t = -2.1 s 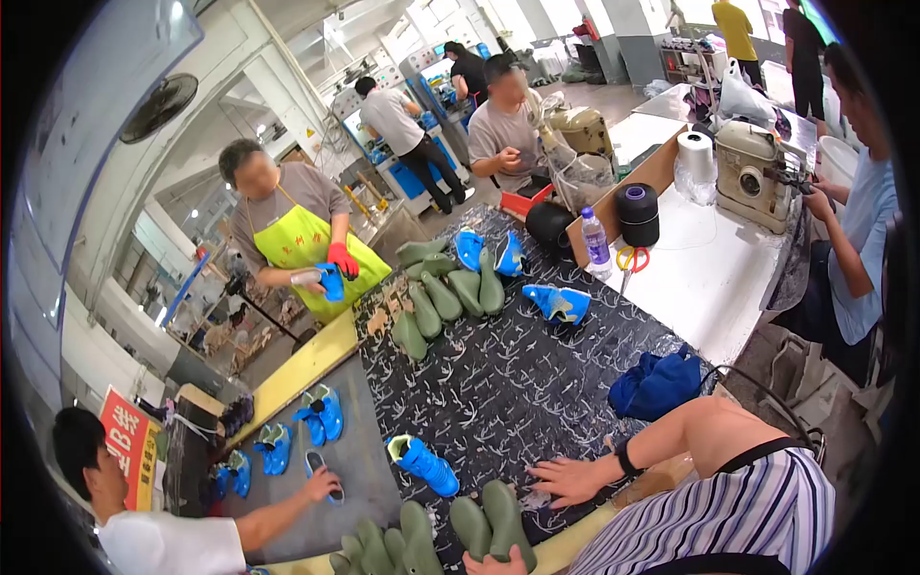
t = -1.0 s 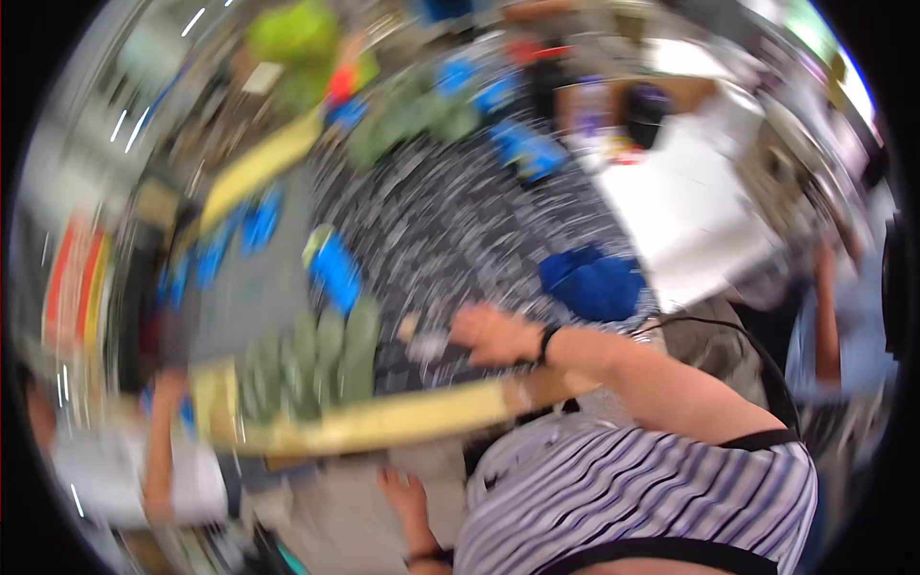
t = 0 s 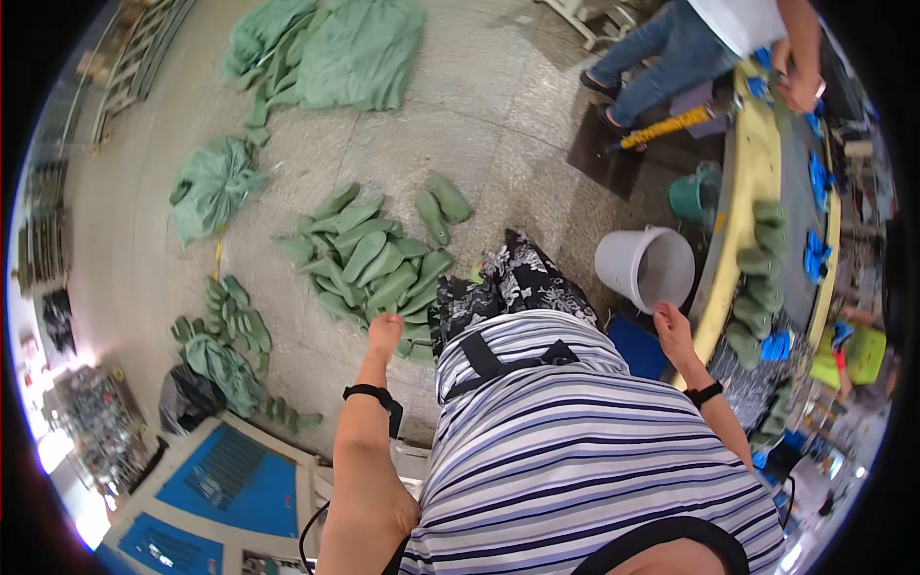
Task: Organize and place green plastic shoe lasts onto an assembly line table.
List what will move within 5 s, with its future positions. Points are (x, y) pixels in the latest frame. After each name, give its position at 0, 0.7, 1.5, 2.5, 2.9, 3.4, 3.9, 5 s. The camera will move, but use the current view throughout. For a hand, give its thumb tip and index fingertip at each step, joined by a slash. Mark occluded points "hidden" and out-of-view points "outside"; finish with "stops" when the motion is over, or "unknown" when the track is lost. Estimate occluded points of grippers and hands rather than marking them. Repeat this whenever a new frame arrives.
green plastic shoe last: hidden (355, 218) (355, 218) (355, 218) (358, 215) (364, 216) (369, 214) (389, 191)
left hand: (395, 322)/(397, 325) (406, 270)/(426, 264) (430, 301)/(433, 306) (450, 216)/(448, 228) (415, 206)/(415, 213) (381, 211)/(370, 221) (397, 208)/(386, 218) (403, 183)/(395, 193)
right hand: (659, 315)/(659, 305) (426, 173)/(414, 168) (389, 162)/(396, 155) (373, 214)/(370, 208) (349, 220)/(348, 210) (371, 212)/(364, 206) (376, 205)/(367, 206) (338, 199)/(335, 194)

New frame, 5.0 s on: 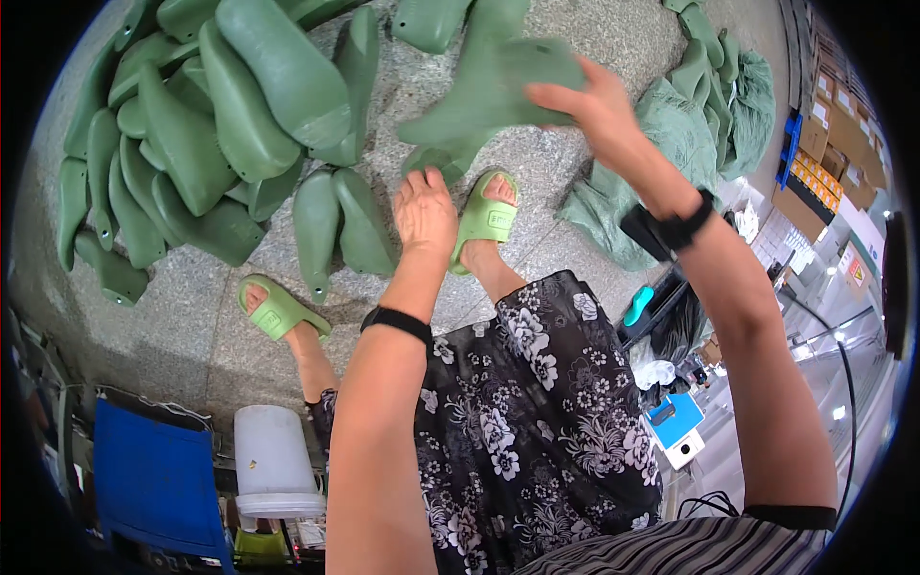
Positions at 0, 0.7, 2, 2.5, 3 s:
green plastic shoe last: (316, 230) (316, 230) (316, 230) (316, 230) (320, 210)
green plastic shoe last: (438, 158) (389, 316) outside hidden hidden
green plastic shoe last: (496, 89) (618, 288) outside stops
left hand: (442, 199)/(428, 173) (413, 376)/(381, 355) outside (284, 434)/(263, 422) (323, 251)/(313, 248)
right hand: (530, 91)/(535, 69) (697, 309)/(695, 231) outside (382, 209)/(388, 186) (384, 209)/(383, 206)

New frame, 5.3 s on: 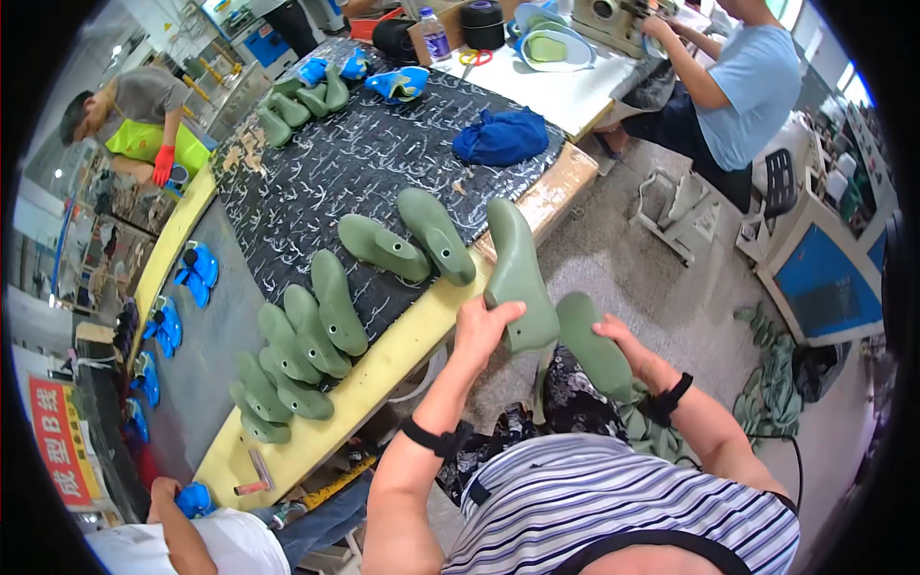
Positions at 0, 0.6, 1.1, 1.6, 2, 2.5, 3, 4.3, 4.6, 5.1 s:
green plastic shoe last: (519, 277) (425, 188) (435, 193) stops
green plastic shoe last: (594, 345) (471, 182) stops
green plastic shoe last: (260, 388) (260, 388) (260, 388) (260, 388) (260, 388) (246, 383) (241, 421) (237, 429) stops
green plastic shoe last: (292, 385) (292, 385) (292, 385) (292, 385) (292, 385) (271, 372) (259, 412) (248, 415) stops
green plastic shoe last: (287, 345) (287, 345) (287, 345) (287, 345) (287, 345) (287, 345) (287, 345) (262, 401) stops
green plastic shoe last: (313, 331) (313, 331) (313, 331) (313, 331) (313, 331) (313, 331) (313, 331) (283, 386) stops
green plastic shoe last: (336, 302) (336, 302) (336, 302) (336, 302) (336, 302) (336, 302) (336, 302) (336, 302) (332, 291) (296, 374)
left hand: (519, 305)/(514, 298) (467, 211)/(447, 215) (340, 340)/(326, 350) (306, 367)/(284, 390) (305, 392)/(290, 411) (279, 388)/(268, 404) (268, 430)/(260, 451) (283, 406)/(267, 428) (357, 322)/(333, 326) (323, 317)/(292, 327)
right hand: (597, 321)/(584, 323) (463, 201)/(464, 178) (462, 197)/(465, 176) (465, 184)/(471, 176) (471, 181)/(475, 178) (471, 178)/(474, 178) (475, 183)/(473, 179) (479, 187)/(472, 183) (478, 191)/(471, 186) (479, 197)/(472, 189)

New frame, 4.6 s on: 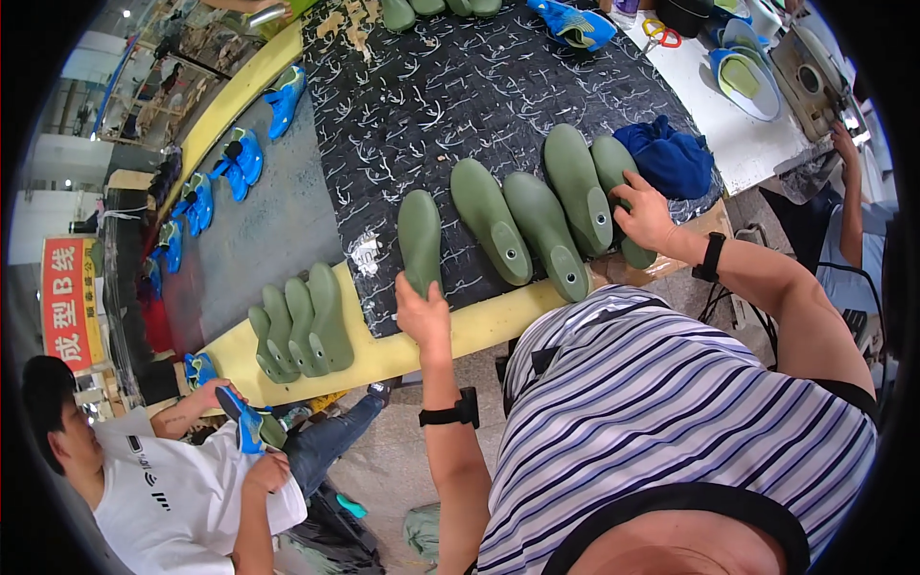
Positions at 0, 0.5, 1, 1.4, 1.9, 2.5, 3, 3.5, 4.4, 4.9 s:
green plastic shoe last: (622, 194) (622, 194) (622, 194) (585, 178) (528, 201) (560, 206) (515, 121) (382, 8) stops
green plastic shoe last: (490, 221) (490, 221) (486, 228) (463, 225) (427, 245) (425, 264) (425, 264) (425, 264) (425, 264) (422, 249)
green plastic shoe last: (545, 234) (545, 234) (545, 234) (521, 225) (477, 246) (474, 244) (474, 240) (473, 233) (518, 256) (519, 114)
green plastic shoe last: (420, 241) (349, 305) stops
left hand: (437, 287)/(408, 280) (403, 275)/(364, 276) (511, 282)/(503, 264) (538, 259)/(501, 240) (497, 273)/(458, 276) (506, 276)/(452, 258) (507, 271)/(449, 249) (517, 269)/(453, 244) (514, 314)/(512, 261) (452, 282)/(419, 268)
right hand: (624, 210)/(618, 197) (621, 213)/(616, 198) (614, 216)/(613, 175) (571, 204)/(577, 173) (501, 168)/(513, 136) (576, 147)/(574, 136) (560, 136)/(553, 142) (449, 120)/(448, 130) (539, 218)/(539, 242) (589, 176)/(571, 178)

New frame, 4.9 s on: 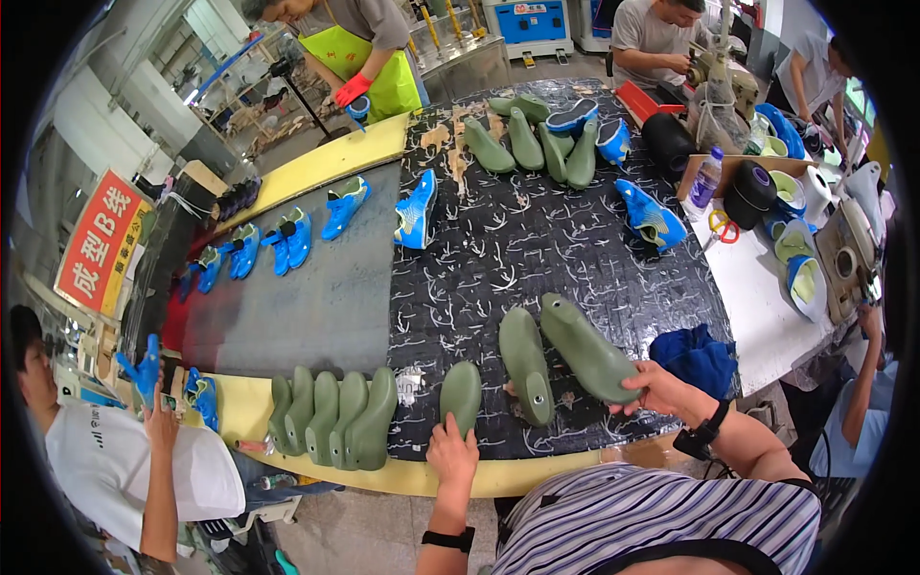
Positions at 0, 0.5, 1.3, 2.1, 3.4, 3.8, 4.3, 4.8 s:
green plastic shoe last: (526, 365) (526, 365) (457, 417) hidden hidden hidden hidden hidden
green plastic shoe last: (460, 398) (461, 397) (416, 393) hidden hidden hidden hidden hidden
green plastic shoe last: (589, 349) (485, 166) stops
green plastic shoe last: hidden hidden hidden hidden (614, 563) (614, 563) (606, 543) (604, 547)
left hand: (476, 433)/(451, 413) (473, 433)/(448, 415) (427, 405)/(410, 399) (590, 410)/(592, 415) (634, 558)/(652, 547) (607, 542)/(611, 537) (585, 527)/(592, 514) (591, 532)/(587, 525)
right hand: (624, 379)/(608, 373) (498, 263)/(495, 251) (438, 424)/(449, 398) (633, 363)/(590, 354) outside outside (609, 544)/(601, 546) (600, 553)/(596, 554)

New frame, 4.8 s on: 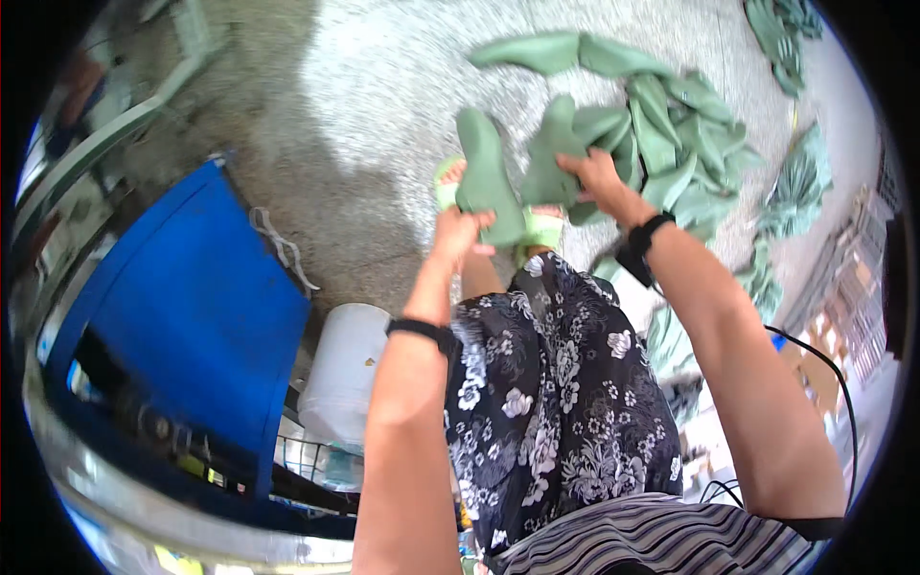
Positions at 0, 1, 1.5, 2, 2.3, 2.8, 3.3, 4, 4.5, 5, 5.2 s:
green plastic shoe last: (487, 175) (285, 568) (268, 545) (253, 550) stops
green plastic shoe last: (552, 151) (211, 568) (213, 532) stops
green plastic shoe last: (528, 53) (528, 53) (528, 53) (528, 53) (528, 53) (538, 50) (530, 225) outside (202, 540) (191, 528) (199, 548)
green plastic shoe last: (584, 141) (584, 141) (584, 141) (584, 141) (584, 141) (571, 142) (609, 202) (568, 445) outside (161, 505) (166, 505)
left hand: (501, 209)/(491, 199) outside/(313, 569) (247, 561)/(236, 558) (449, 481)/(426, 472) (555, 155)/(535, 140) (540, 40)/(520, 52) (489, 173)/(508, 180) outside/(433, 544) (173, 540)/(166, 512) (198, 529)/(198, 517) (222, 562)/(212, 550)
right hand: (567, 159)/(573, 154) (255, 574)/(243, 564) (301, 571)/(280, 554) (675, 285)/(674, 273) (610, 185)/(621, 174) (568, 135)/(587, 149) (619, 185)/(602, 192) (543, 502)/(540, 453) outside/(188, 554) (180, 536)/(158, 510) (189, 540)/(163, 506)

